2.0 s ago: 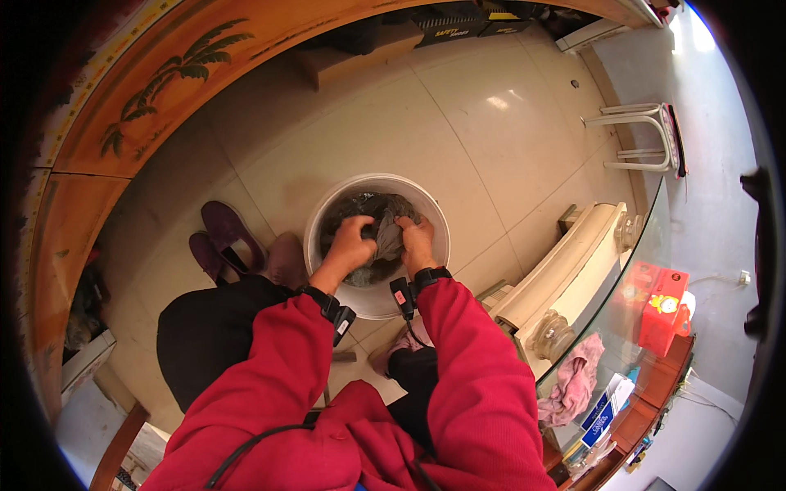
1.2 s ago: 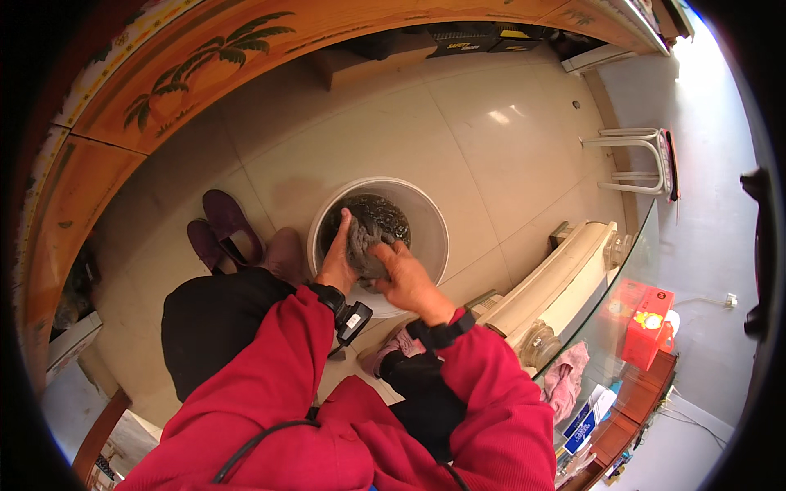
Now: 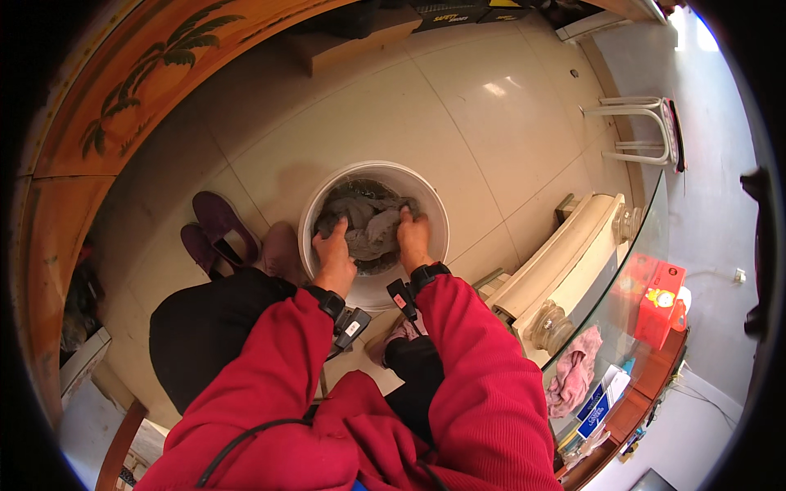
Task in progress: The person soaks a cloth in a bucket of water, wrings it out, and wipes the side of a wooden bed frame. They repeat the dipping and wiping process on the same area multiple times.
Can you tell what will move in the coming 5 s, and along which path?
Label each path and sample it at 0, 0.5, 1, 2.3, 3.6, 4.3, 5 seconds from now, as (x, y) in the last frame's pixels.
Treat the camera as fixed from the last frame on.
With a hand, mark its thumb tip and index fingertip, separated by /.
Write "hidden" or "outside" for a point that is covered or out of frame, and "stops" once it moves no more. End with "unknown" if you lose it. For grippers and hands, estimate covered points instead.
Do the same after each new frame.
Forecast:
grey cloth: (368, 226) (358, 230) (368, 225) (404, 262) (415, 222) (410, 184) (386, 213)
left hand: (345, 221)/(332, 226) (346, 240)/(349, 234) (356, 239)/(347, 227) (398, 266)/(352, 204) (427, 230)/(433, 197) (421, 190)/(419, 153) (386, 198)/(402, 180)
right hand: (395, 210)/(405, 212) (365, 224)/(376, 205) (394, 238)/(398, 228) (439, 266)/(450, 266) (402, 283)/(444, 179) (387, 220)/(391, 204) (420, 235)/(438, 184)

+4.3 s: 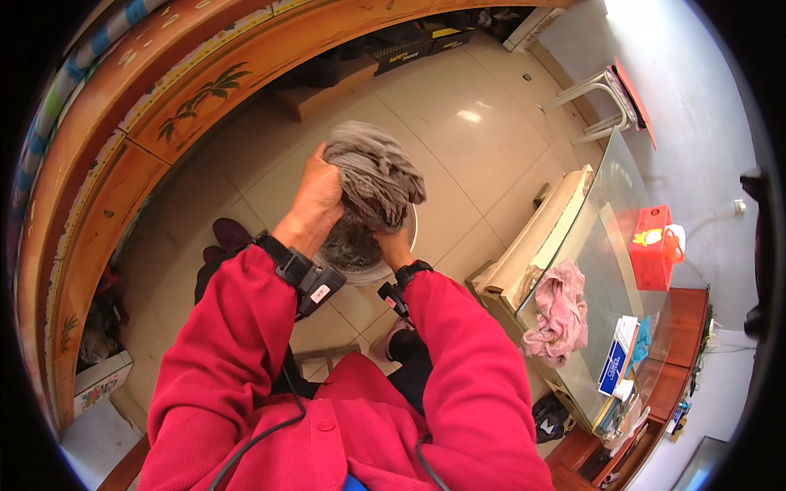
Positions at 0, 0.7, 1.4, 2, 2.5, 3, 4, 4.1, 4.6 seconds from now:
grey cloth: (375, 176) (358, 196) (364, 210) (368, 209) (365, 220) (361, 220) (375, 219) (377, 210) (362, 204)
left hand: (365, 157)/(361, 137) (348, 173)/(360, 163) (335, 196)/(340, 194) (316, 211)/(366, 209) (339, 209)/(358, 201) (348, 208)/(357, 206) (348, 203)/(365, 196) (357, 201)/(372, 194) (363, 200)/(368, 197)
right hand: (371, 220)/(373, 207) (393, 219)/(399, 176) (408, 221)/(404, 189) (397, 216)/(395, 191) (389, 236)/(402, 206) (392, 212)/(385, 218) (371, 247)/(387, 203) (389, 218)/(395, 192) (404, 208)/(389, 214)

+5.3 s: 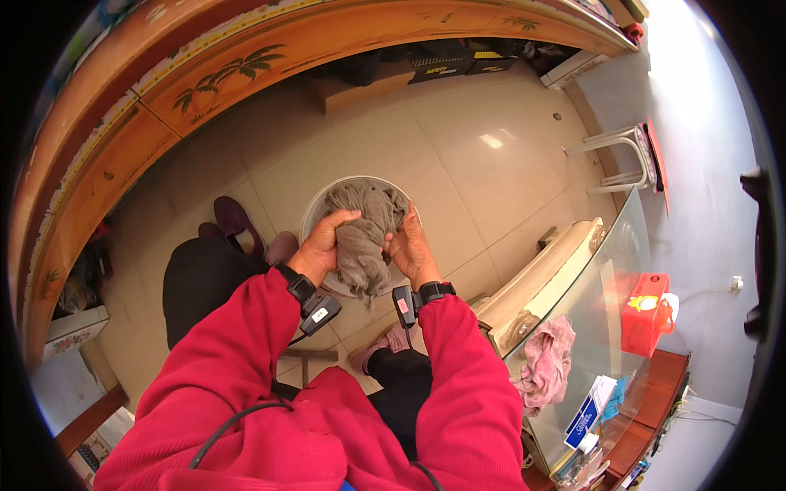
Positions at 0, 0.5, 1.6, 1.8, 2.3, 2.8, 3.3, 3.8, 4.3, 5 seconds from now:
grey cloth: (364, 233) (363, 245) (375, 249) (373, 258) (384, 243) (387, 230) (404, 212) (398, 199) (396, 220) (378, 202)
left hand: (358, 213)/(378, 219) (393, 256)/(392, 239) (383, 223)/(392, 231) (395, 258)/(397, 237) (393, 261)/(377, 222) (359, 187)/(368, 207) (386, 178)/(405, 182) (408, 213)/(415, 185) (394, 249)/(409, 218) (395, 187)/(405, 169)
right hand: (411, 213)/(407, 201) (367, 218)/(383, 187) (407, 206)/(396, 195) (389, 215)/(390, 212) (392, 220)/(393, 197) (396, 235)/(406, 215) (420, 243)/(455, 213) (427, 219)/(416, 211) (399, 219)/(374, 209) (439, 223)/(386, 206)

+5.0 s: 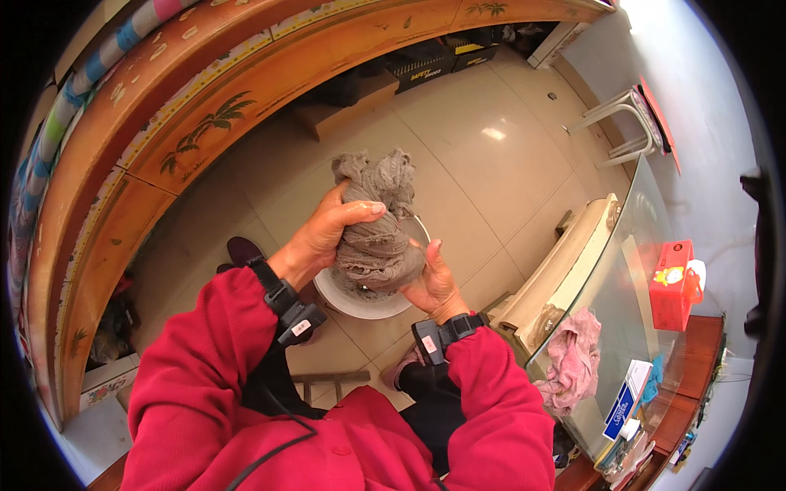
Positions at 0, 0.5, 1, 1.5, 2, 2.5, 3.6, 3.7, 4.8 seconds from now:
grey cloth: (375, 227) (405, 267) (399, 272) (407, 260) (381, 275) (406, 249) (400, 260) (406, 253) (399, 258)
left hand: (384, 212)/(395, 189) (408, 288)/(423, 262) (419, 276)/(412, 253) (412, 284)/(402, 216) (365, 209)/(371, 229) (362, 209)/(370, 189) (382, 227)/(396, 231) (376, 215)/(387, 216) (364, 231)/(411, 233)
right hand: (440, 237)/(387, 227) (477, 217)/(421, 194) (411, 232)/(416, 220) (405, 245)/(413, 224) (387, 289)/(386, 267) (447, 249)/(462, 222) (411, 266)/(407, 252) (438, 248)/(444, 232) (402, 262)/(423, 248)

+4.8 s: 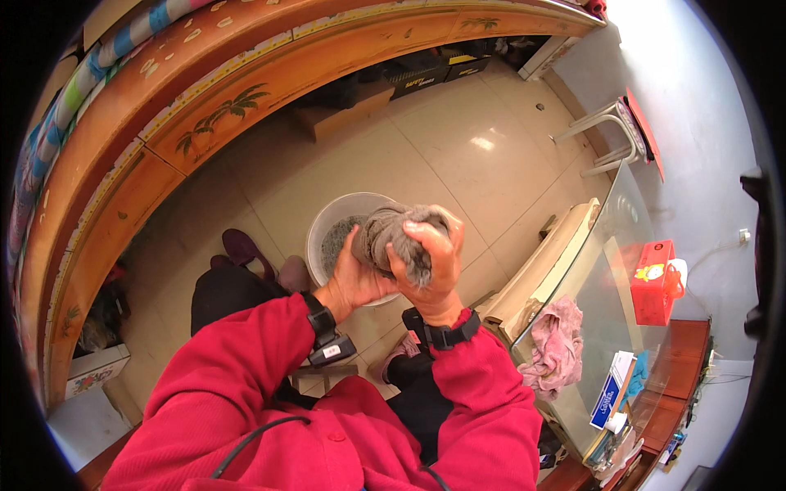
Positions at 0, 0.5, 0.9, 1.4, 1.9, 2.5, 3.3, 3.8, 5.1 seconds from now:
grey cloth: (393, 241) (380, 219) (376, 238) (389, 258) (372, 239) (391, 206) (445, 227) (408, 247) (379, 246)
left hand: (360, 219)/(404, 222) (338, 176)/(366, 169) (371, 234)/(392, 203) (388, 276)/(407, 252) (378, 222)/(392, 218) (338, 162)/(367, 163) (396, 227)/(398, 207) (366, 183)/(395, 198) (382, 222)/(362, 220)
right hand: (397, 240)/(417, 224) (409, 239)/(432, 215) (400, 226)/(399, 217) (380, 229)/(369, 228) (385, 217)/(381, 214) (452, 197)/(445, 182) (482, 202)/(498, 186) (387, 271)/(433, 235) (406, 210)/(385, 209)

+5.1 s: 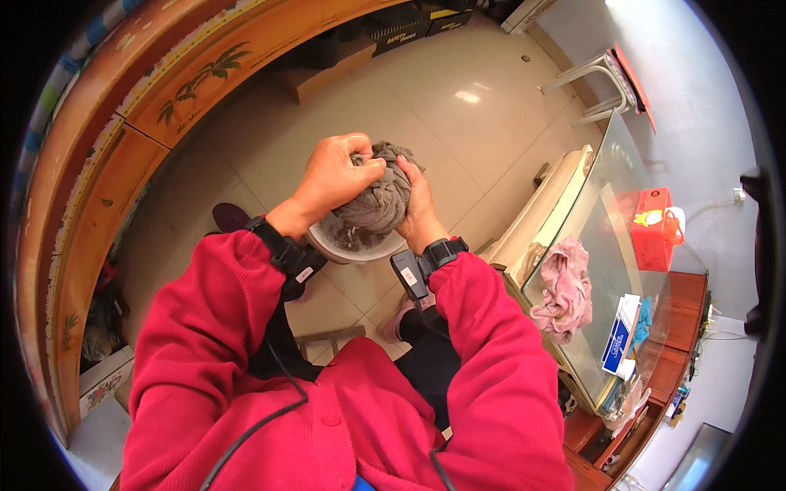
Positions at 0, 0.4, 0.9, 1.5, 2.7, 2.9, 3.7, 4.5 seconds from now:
grey cloth: (378, 194) (374, 188) (367, 173) (379, 170) (388, 164) (373, 173) (361, 194) (354, 161)
grey cloth: hidden hidden hidden hidden hidden (457, 73) (740, 273) (583, 344)
left hand: (380, 167)/(359, 167) (367, 162)/(364, 150) (343, 129)/(355, 127) (349, 115)/(364, 127) (354, 122)/(372, 122) (347, 127)/(384, 136) (344, 98)/(373, 119) (331, 84)/(356, 97)
right hand: (402, 155)/(380, 157) (411, 163)/(394, 159) (412, 173)/(403, 160) (368, 194)/(397, 144) (492, 130)/(444, 131) (493, 99)/(468, 143) unknown

